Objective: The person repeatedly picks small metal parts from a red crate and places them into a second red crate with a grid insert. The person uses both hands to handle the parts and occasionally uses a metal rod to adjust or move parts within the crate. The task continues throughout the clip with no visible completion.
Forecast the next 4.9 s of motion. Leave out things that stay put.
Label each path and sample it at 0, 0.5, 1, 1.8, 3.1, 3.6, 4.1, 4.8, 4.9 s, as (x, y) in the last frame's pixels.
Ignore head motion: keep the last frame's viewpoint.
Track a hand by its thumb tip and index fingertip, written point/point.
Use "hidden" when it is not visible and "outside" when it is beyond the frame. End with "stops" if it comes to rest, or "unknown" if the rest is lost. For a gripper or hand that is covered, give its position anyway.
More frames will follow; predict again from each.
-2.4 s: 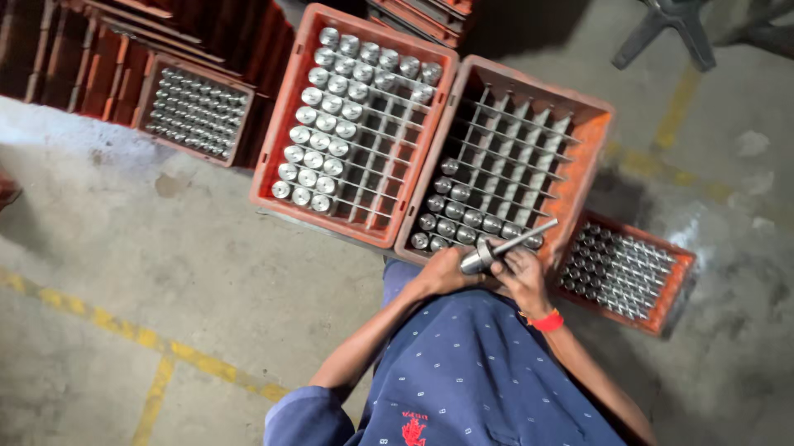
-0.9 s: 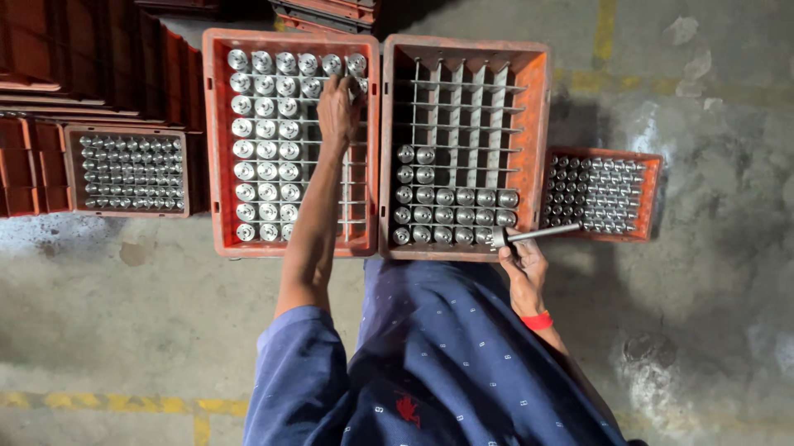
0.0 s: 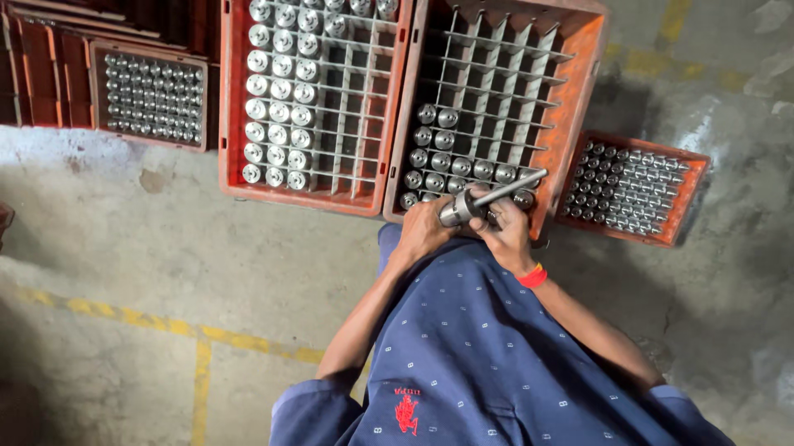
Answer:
metal rod tool with pronged head: (496, 195) (570, 168) (562, 216) (525, 190) (561, 214) (560, 240) (529, 178) (547, 155) (567, 158)
shiny metal cylinder: (452, 214) (435, 116) (431, 91) stops
shiny metal cylinder: (335, 24) (335, 24) (335, 24) (414, 148) (436, 66) stops
shiny metal cylinder: (387, 6) (387, 6) (387, 6) (387, 6) (387, 6) (395, 12) (437, 165) (460, 173) (447, 122)
left hand: (461, 227)/(458, 202) (429, 132)/(426, 105) (350, 68)/(356, 37) (445, 155)/(438, 146) (403, 67)/(411, 50) (401, 40)/(388, 3) (452, 170)/(452, 158) (475, 185)/(463, 156) (463, 128)/(441, 101)
right hand: (469, 221)/(473, 190) (531, 183)/(538, 164) (530, 221)/(537, 212) (493, 214)/(499, 188) (529, 222)/(537, 204) (530, 245)/(538, 230) (498, 197)/(506, 172) (516, 161)/(517, 152) (530, 171)/(529, 154)

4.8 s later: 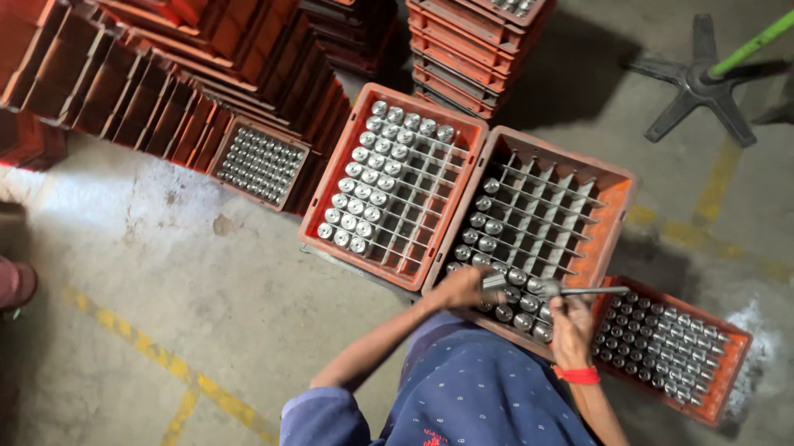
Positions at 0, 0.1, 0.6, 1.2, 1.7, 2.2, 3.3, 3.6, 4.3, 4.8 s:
metal rod tool with pronged head: (581, 291) (599, 297) (548, 339) (561, 361) (573, 361) (575, 371) (550, 285) (607, 293) (594, 362) (588, 384)
shiny metal cylinder: (494, 282) (491, 235) (500, 148) (504, 144) (505, 147) stops
shiny metal cylinder: (445, 133) (445, 133) (445, 133) (445, 133) (445, 133) (450, 137) (506, 300) (495, 264) (498, 169) (498, 169)
left hand: (506, 302)/(498, 273) (503, 248)/(487, 221) (493, 169)/(511, 143) (507, 160)/(533, 134) (501, 171)/(525, 142) (468, 148)/(458, 124) (518, 317)/(517, 300) (508, 279)/(494, 248) (452, 163)/(463, 144) (444, 139)/(433, 114)
right hand: (549, 289)/(551, 281) (561, 301)/(563, 286) (515, 358)/(520, 333) (527, 370)/(535, 350) (541, 367)/(551, 348) (542, 374)/(548, 356) (525, 304)/(527, 278) (572, 293)/(575, 287) (561, 357)/(567, 343) (558, 376)/(562, 364)

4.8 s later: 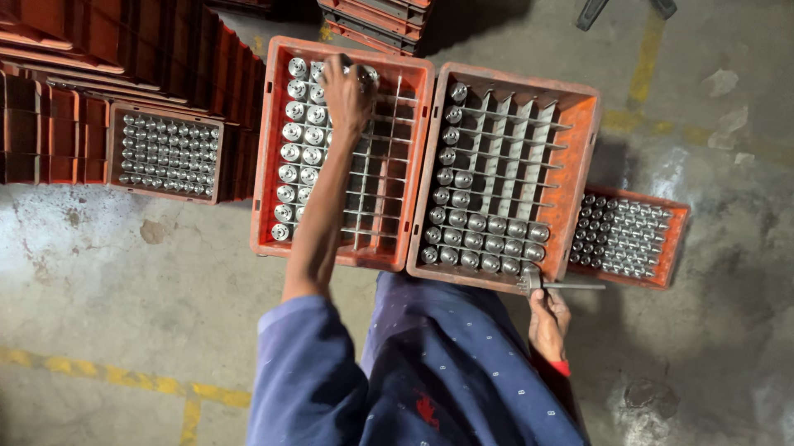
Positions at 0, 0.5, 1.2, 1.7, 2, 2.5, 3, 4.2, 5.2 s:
metal rod tool with pronged head: (562, 285) (522, 235) (565, 223) (573, 246) (559, 231) (546, 236) (548, 243) (515, 231) (581, 208)
shiny metal cylinder: (366, 77) (432, 219) (473, 228) (479, 198) stops
shiny metal cylinder: (325, 218) (325, 218) (325, 218) (325, 218) (324, 209) (333, 190) (388, 181) (444, 253) (469, 190)
left hand: (375, 76)/(355, 50) (450, 225)/(433, 205) (473, 242)/(458, 209) (381, 220)/(383, 197) (334, 201)/(316, 195) (356, 190)/(345, 177) (386, 212)/(372, 193) (440, 264)/(432, 244) (465, 202)/(462, 171)
right hand: (535, 286)/(537, 274) (494, 253)/(499, 232) (531, 238)/(534, 220) (543, 259)/(548, 243) (528, 247)/(534, 232) (519, 259)/(522, 237) (520, 264)/(522, 242) (481, 256)/(484, 232) (544, 216)/(549, 204)

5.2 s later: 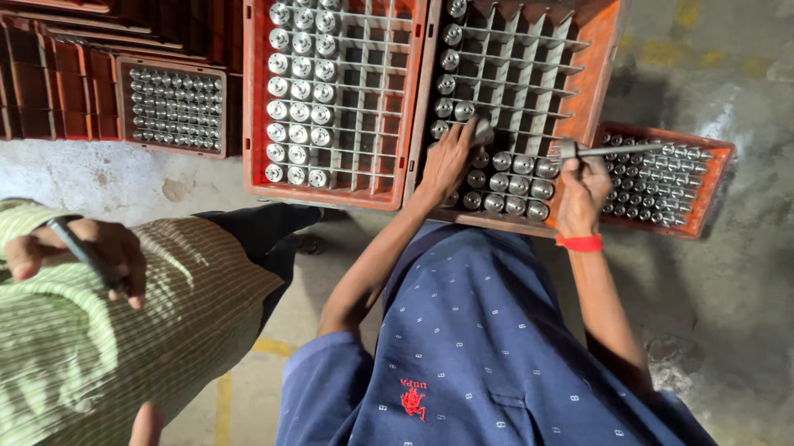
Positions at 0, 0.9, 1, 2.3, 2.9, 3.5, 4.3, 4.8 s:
metal rod tool with pronged head: (605, 150) (546, 169) (546, 180) (604, 169) (594, 173) (530, 173) (600, 170) (598, 183)
shiny metal cylinder: (479, 131) (486, 114) stops
shiny metal cylinder: (318, 178) (319, 176) (303, 182) (501, 140) stops
shiny metal cylinder: (298, 155) (298, 155) (298, 155) (298, 155) (299, 154) (384, 161) (513, 164) (527, 144)
left hand: (478, 148)/(475, 114) (336, 186)/(316, 182) (323, 190)/(298, 181) (477, 154)/(507, 127) (313, 163)/(298, 140) (418, 157)/(402, 165) (491, 184)/(494, 151) (383, 164)/(388, 136)
right hand: (564, 160)/(569, 147) (511, 188)/(514, 171) (516, 197)/(520, 181) (568, 180)/(571, 168) (558, 188)/(564, 174) (502, 199)/(502, 179) (559, 183)/(563, 168) (560, 195)/(565, 181)

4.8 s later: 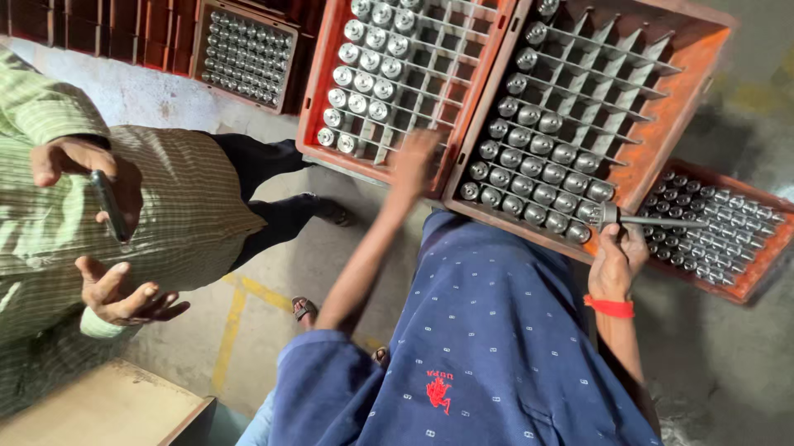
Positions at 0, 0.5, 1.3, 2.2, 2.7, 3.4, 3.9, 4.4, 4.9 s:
metal rod tool with pronged head: (648, 221) (611, 204) (556, 216) (648, 230) (614, 197) (551, 199) (590, 197) (642, 209) (634, 192)
shiny metal cylinder: (347, 144) (335, 145) (514, 225) (610, 171) stops
shiny metal cylinder: (333, 118) (333, 118) (333, 118) (333, 118) (326, 120) (505, 211) (541, 213) (573, 131) (573, 131)
left hand: (429, 152)/(441, 125) (346, 150)/(325, 135) (507, 243)/(512, 221) (410, 159)/(416, 125) (339, 123)/(315, 109) (498, 227)/(504, 201) (532, 232)/(528, 205) (510, 150)/(518, 128) (352, 130)/(314, 111)
right hand: (603, 224)/(612, 211) (570, 214)/(581, 198) (521, 237)/(529, 208) (609, 230)/(616, 218) (573, 210)/(583, 192) (519, 220)/(528, 193) (557, 216)/(563, 196) (602, 214)/(607, 205) (592, 206)/(604, 190)

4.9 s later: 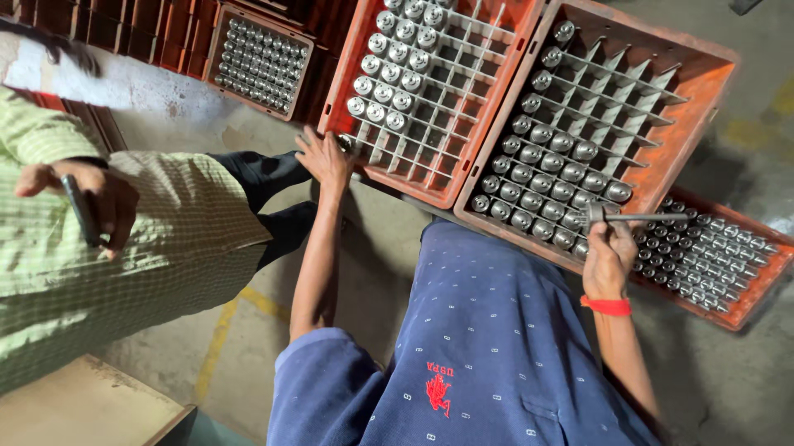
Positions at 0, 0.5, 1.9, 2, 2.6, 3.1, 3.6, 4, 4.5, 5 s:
metal rod tool with pronged head: (633, 217) (596, 225) (639, 247) (637, 247) (597, 231) (572, 216) (579, 233) (685, 243) (650, 242) (613, 236)
shiny metal cylinder: (342, 144) (332, 140) (605, 160) stops
shiny metal cylinder: (395, 120) (395, 120) (395, 120) (395, 120) (375, 132) (505, 233) (528, 247) (601, 169) (632, 174) (632, 174)
shiny metal cylinder: (375, 113) (375, 113) (375, 113) (375, 113) (375, 113) (375, 113) (375, 113) (375, 113) (376, 112) (358, 118)
left hand: (360, 141)/(324, 120) (350, 150)/(338, 131) (478, 181)/(495, 158) (425, 158)/(428, 129) (394, 148)/(383, 127) (506, 253)/(508, 228) (521, 267)/(523, 246) (571, 190)/(606, 160) (384, 126)/(369, 96) (385, 137)/(366, 116)
right hand: (592, 228)/(604, 213) (561, 240)/(567, 221) (598, 246)/(605, 235) (599, 249)/(607, 238) (560, 242)/(567, 224) (533, 237)/(541, 211) (543, 258)/(549, 233) (637, 242)/(649, 229) (607, 249)/(617, 236) (571, 247)/(582, 227)

